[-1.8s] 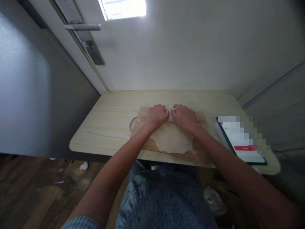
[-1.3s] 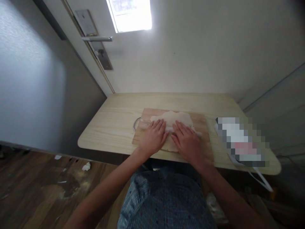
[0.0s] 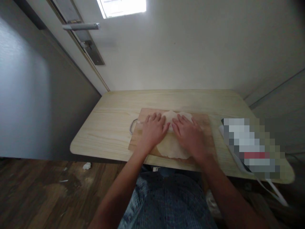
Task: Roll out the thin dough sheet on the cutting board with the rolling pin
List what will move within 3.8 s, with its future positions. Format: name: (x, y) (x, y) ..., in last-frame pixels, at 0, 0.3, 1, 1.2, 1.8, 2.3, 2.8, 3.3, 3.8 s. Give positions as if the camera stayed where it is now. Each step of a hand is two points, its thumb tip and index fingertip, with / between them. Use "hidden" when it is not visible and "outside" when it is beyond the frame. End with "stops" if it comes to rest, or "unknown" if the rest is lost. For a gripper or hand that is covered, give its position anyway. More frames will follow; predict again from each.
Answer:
wooden rolling pin: (171, 127) (172, 135) (170, 144) (171, 132) (169, 143) (171, 122) (171, 139) (171, 130) (172, 134)
left hand: (168, 123)/(166, 118) (167, 132)/(164, 123) (167, 154)/(167, 139) (169, 133)/(166, 121) (154, 144)/(152, 132) (158, 107)/(155, 105) (150, 135)/(149, 127) (154, 121)/(153, 119) (151, 131)/(150, 124)
right hand: (174, 125)/(173, 120) (175, 136)/(174, 127) (177, 162)/(175, 145) (174, 136)/(174, 125) (177, 159)/(178, 142) (179, 112)/(181, 105) (183, 153)/(183, 137) (184, 130)/(182, 123) (192, 142)/(190, 130)

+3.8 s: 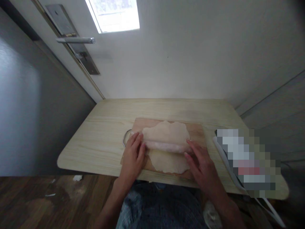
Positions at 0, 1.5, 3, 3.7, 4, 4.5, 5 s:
wooden rolling pin: (166, 147) (168, 130) (169, 151) (169, 154) (169, 131) (169, 148) (167, 132)
left hand: (144, 144)/(144, 135) (157, 118)/(154, 114) (155, 147)/(155, 147) (160, 162)/(162, 150) (167, 133)/(165, 123) (160, 158)/(161, 146) (162, 129)/(160, 127)
right hand: (186, 156)/(185, 142) (176, 118)/(179, 112) (183, 155)/(181, 149) (174, 170)/(173, 154) (173, 128)/(175, 121) (172, 163)/(170, 149) (168, 136)/(169, 129)

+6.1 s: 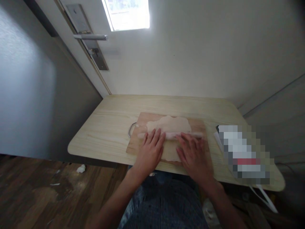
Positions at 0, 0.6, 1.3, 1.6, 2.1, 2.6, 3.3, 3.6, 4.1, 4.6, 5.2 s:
wooden rolling pin: (171, 136) (171, 134) (169, 127) (169, 131) (169, 132) (170, 137) (170, 139) (170, 132) (170, 133) (169, 137) (169, 129)
left hand: (162, 147)/(166, 135) (164, 143)/(165, 132) (165, 133)/(165, 126) (164, 139)/(164, 130) (165, 138)/(164, 130) (165, 142)/(163, 135) (166, 144)/(161, 138) (169, 137)/(164, 130) (166, 139)/(163, 131) (162, 142)/(158, 135) (170, 134)/(167, 127)
right hand: (179, 148)/(176, 137) (175, 146)/(174, 135) (174, 137)/(172, 128) (177, 141)/(174, 131) (175, 142)/(173, 132) (178, 144)/(178, 135) (178, 145)/(177, 136) (173, 136)/(174, 126) (175, 139)/(174, 131) (179, 141)/(179, 134) (172, 130)/(172, 126)

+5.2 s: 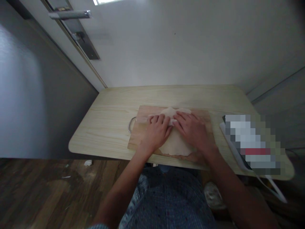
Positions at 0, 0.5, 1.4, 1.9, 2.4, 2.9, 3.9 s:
wooden rolling pin: (171, 122) (169, 131) (170, 127) (170, 121) (169, 118) (169, 127) (169, 124)
left hand: (172, 127)/(169, 120) (158, 136)/(159, 127) (163, 136)/(165, 125) (162, 124)/(162, 115) (166, 119)/(165, 114) (157, 133)/(159, 125) (165, 130)/(165, 120)
right hand: (174, 122)/(173, 118) (183, 137)/(176, 127) (184, 135)/(177, 124) (180, 125)/(176, 115) (174, 122)/(170, 114) (183, 134)/(178, 124) (177, 130)/(173, 121)

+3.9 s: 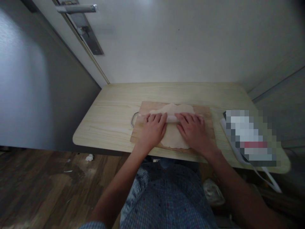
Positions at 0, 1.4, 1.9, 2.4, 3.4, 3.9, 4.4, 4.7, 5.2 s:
wooden rolling pin: (171, 119) (171, 120) (175, 125) (175, 127) (175, 125) (174, 137) (175, 128) (174, 138) (174, 121)
left hand: (166, 125)/(167, 115) (162, 119)/(161, 115) (168, 119)/(166, 114) (162, 116)/(158, 108) (162, 111)/(158, 104) (158, 132)/(156, 120) (162, 118)/(160, 111) (159, 138)/(158, 124) (163, 108)/(160, 105)
right hand: (178, 125)/(175, 116) (180, 119)/(180, 113) (190, 123)/(188, 117) (189, 120)/(189, 111) (189, 116)/(190, 108) (188, 141)/(187, 128) (187, 121)/(187, 114) (188, 147)/(187, 133) (184, 110)/(184, 106)

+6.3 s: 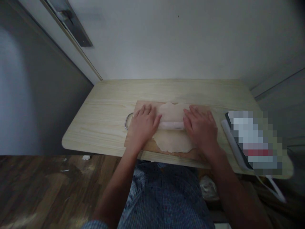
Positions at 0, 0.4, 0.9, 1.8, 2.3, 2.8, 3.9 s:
wooden rolling pin: (171, 125) (172, 140) (172, 128) (173, 130) (174, 141) (172, 149) (173, 150)
left hand: (160, 115)/(156, 109) (160, 143)/(155, 127) (160, 119)/(156, 113) (157, 118)/(153, 107) (155, 132)/(154, 122) (152, 147)/(152, 133) (151, 150)/(152, 138)
right hand: (184, 118)/(184, 111) (189, 149)/(187, 134) (186, 124)/(184, 117) (195, 123)/(192, 113) (197, 144)/(193, 131) (195, 162)/(194, 145) (196, 163)/(197, 144)

